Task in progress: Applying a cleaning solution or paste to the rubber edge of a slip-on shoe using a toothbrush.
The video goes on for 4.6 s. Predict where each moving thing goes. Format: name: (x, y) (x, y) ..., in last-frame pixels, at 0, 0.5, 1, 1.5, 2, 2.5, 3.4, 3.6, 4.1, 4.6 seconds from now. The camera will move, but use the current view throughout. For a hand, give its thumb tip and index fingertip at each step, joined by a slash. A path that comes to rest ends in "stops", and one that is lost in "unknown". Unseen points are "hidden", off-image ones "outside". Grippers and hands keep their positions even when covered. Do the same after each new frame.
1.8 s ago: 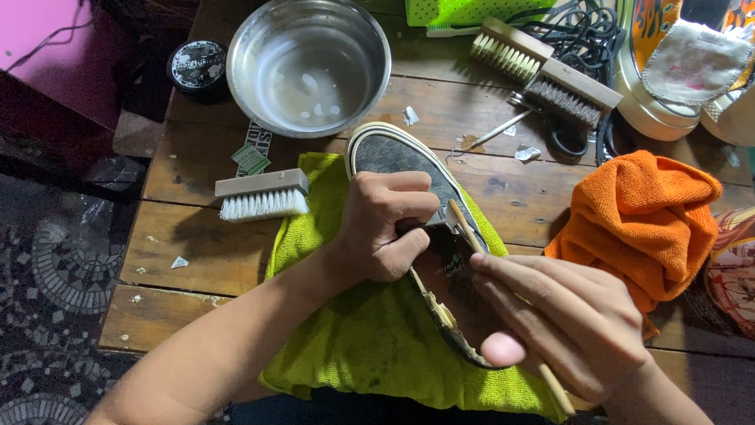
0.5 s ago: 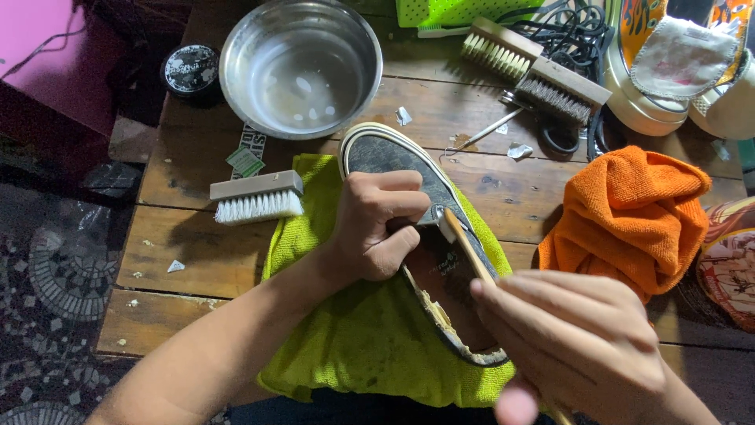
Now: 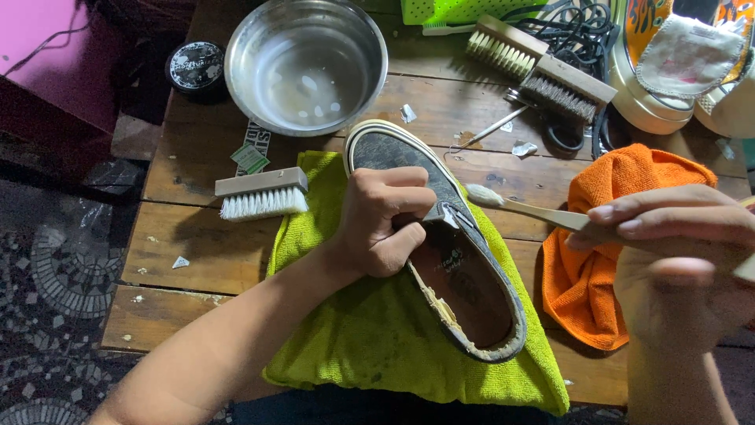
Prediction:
wooden toothbrush: (613, 227) (589, 276) (538, 292) (546, 297) (541, 294) (518, 315) (526, 322) (543, 301) (526, 295) (535, 295)
right hand: (672, 251)/(634, 226) (522, 288)/(531, 266) (463, 293)/(485, 271) (476, 296)/(497, 274) (495, 315)/(475, 266) (483, 327)/(489, 285) (483, 332)/(487, 296) (493, 300)/(487, 272) (466, 288)/(480, 264) (469, 278)/(489, 261)

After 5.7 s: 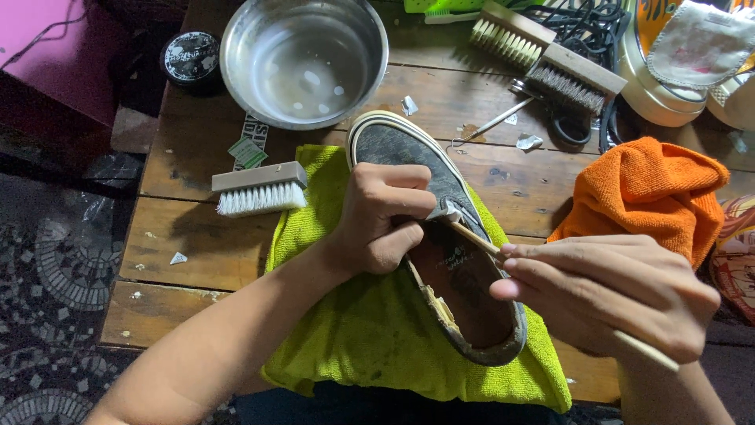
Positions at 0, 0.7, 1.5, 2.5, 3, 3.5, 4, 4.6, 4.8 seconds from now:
wooden toothbrush: (560, 294) (602, 274) (525, 314) (518, 314) (515, 320) (512, 308) (519, 319) stops
right hand: (495, 294)/(505, 270) (618, 315)/(577, 252) (493, 398)/(498, 299) (479, 357)/(484, 289) (494, 398)/(492, 312) (476, 336)/(480, 289) (500, 387)/(488, 311) (498, 389)/(488, 319) (479, 353)/(483, 293)

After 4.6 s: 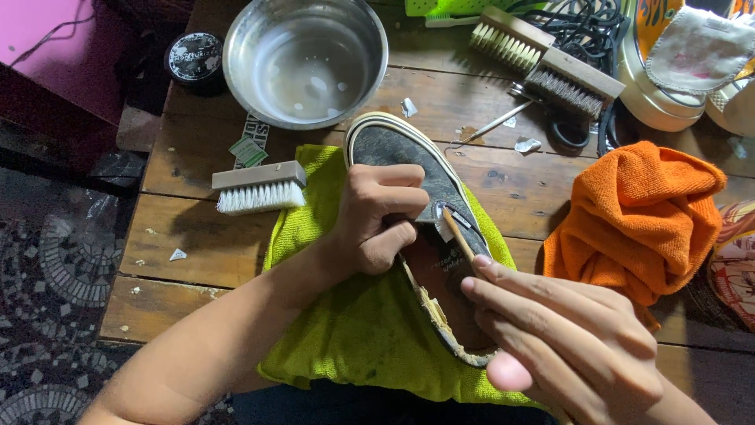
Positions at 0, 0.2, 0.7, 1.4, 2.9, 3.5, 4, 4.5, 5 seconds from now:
wooden toothbrush: (508, 319) (510, 314) (506, 309) (516, 319) (555, 308) (574, 300) (552, 276) (541, 278) (562, 298)
left hand: (407, 229)/(383, 221) (410, 227)/(387, 220) (414, 228)/(386, 221) (417, 229)/(387, 221) (454, 195)/(442, 215) (451, 202)/(446, 215) (454, 202)/(446, 214) (451, 202)/(451, 215) (454, 206)/(445, 215)
right hand: (486, 385)/(479, 317) (469, 350)/(475, 292) (464, 363)/(475, 291) (481, 380)/(479, 306) (542, 370)/(512, 287) (590, 336)/(522, 280) (554, 296)/(505, 268) (534, 309)/(499, 260) (564, 330)/(515, 281)

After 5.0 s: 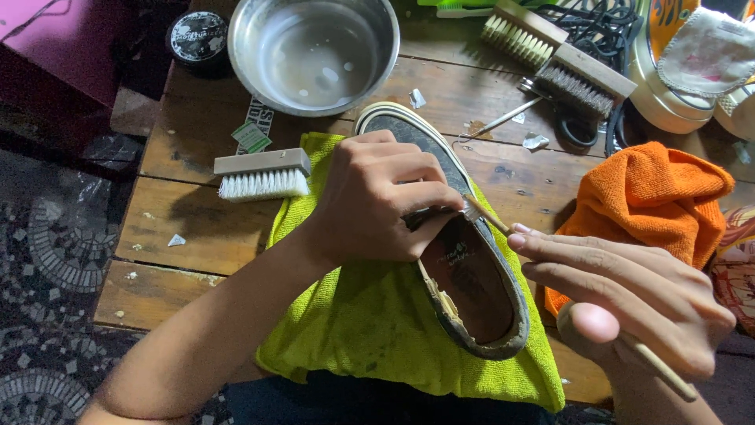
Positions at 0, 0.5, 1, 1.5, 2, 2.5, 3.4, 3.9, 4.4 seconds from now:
wooden toothbrush: (578, 295) (620, 228) (559, 273) (579, 283) (558, 274) (590, 299) (566, 309) (567, 296) (621, 244)
left hand: (466, 199)/(456, 209) (451, 205)/(435, 200) (455, 206)/(444, 202) (456, 206)/(443, 202) (454, 212)/(442, 209) (455, 213)/(443, 210) (456, 217)/(443, 214) (455, 216)/(439, 216) (443, 220)/(420, 220)
right hand: (584, 328)/(527, 277) (601, 241)/(627, 231) (495, 270)/(501, 249) (513, 249)/(527, 230) (486, 243)/(506, 240) (522, 260)/(527, 255) (498, 263)/(512, 254) (499, 251)/(510, 255) (667, 306)/(583, 259)

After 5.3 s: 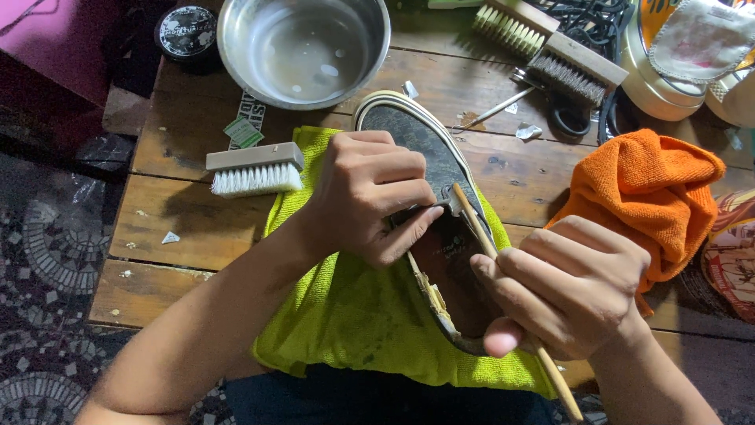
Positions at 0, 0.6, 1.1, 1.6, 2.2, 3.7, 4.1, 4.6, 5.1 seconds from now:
wooden toothbrush: (517, 302) (574, 278) (571, 308) (555, 281) (541, 317) (586, 221) (573, 231) (552, 270) (537, 307)
left hand: (446, 203)/(419, 209) (440, 202)/(418, 207) (443, 204)/(416, 208) (446, 201)/(417, 207) (449, 203)/(419, 208) (444, 186)/(427, 198) (446, 189)/(431, 199) (461, 197)/(437, 204) (458, 200)/(441, 202)
right hand: (483, 349)/(483, 274) (485, 274)/(515, 267) (476, 283)/(504, 259) (470, 248)/(491, 235) (460, 282)/(483, 263) (502, 213)/(534, 243) (488, 223)/(502, 215) (476, 241)/(482, 225) (468, 272)/(474, 258)

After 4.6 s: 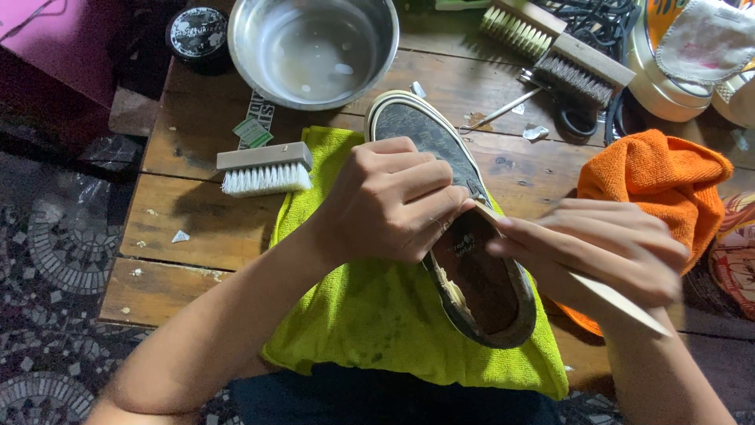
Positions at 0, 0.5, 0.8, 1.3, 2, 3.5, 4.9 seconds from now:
wooden toothbrush: (566, 269) (552, 306) (551, 261) (536, 254) (588, 266) (545, 286) (520, 294)
left hand: (476, 196)/(451, 203) (472, 200)/(455, 201) (451, 200)/(446, 192) (450, 304)/(495, 182) (450, 324)/(488, 198) (440, 301)/(485, 181) (447, 310)/(491, 201)
right hand: (488, 240)/(495, 224) (482, 271)/(489, 257) (489, 231)/(487, 225) (491, 244)/(479, 222) (535, 289)/(518, 257) (548, 322)/(497, 264) (475, 288)/(460, 269)

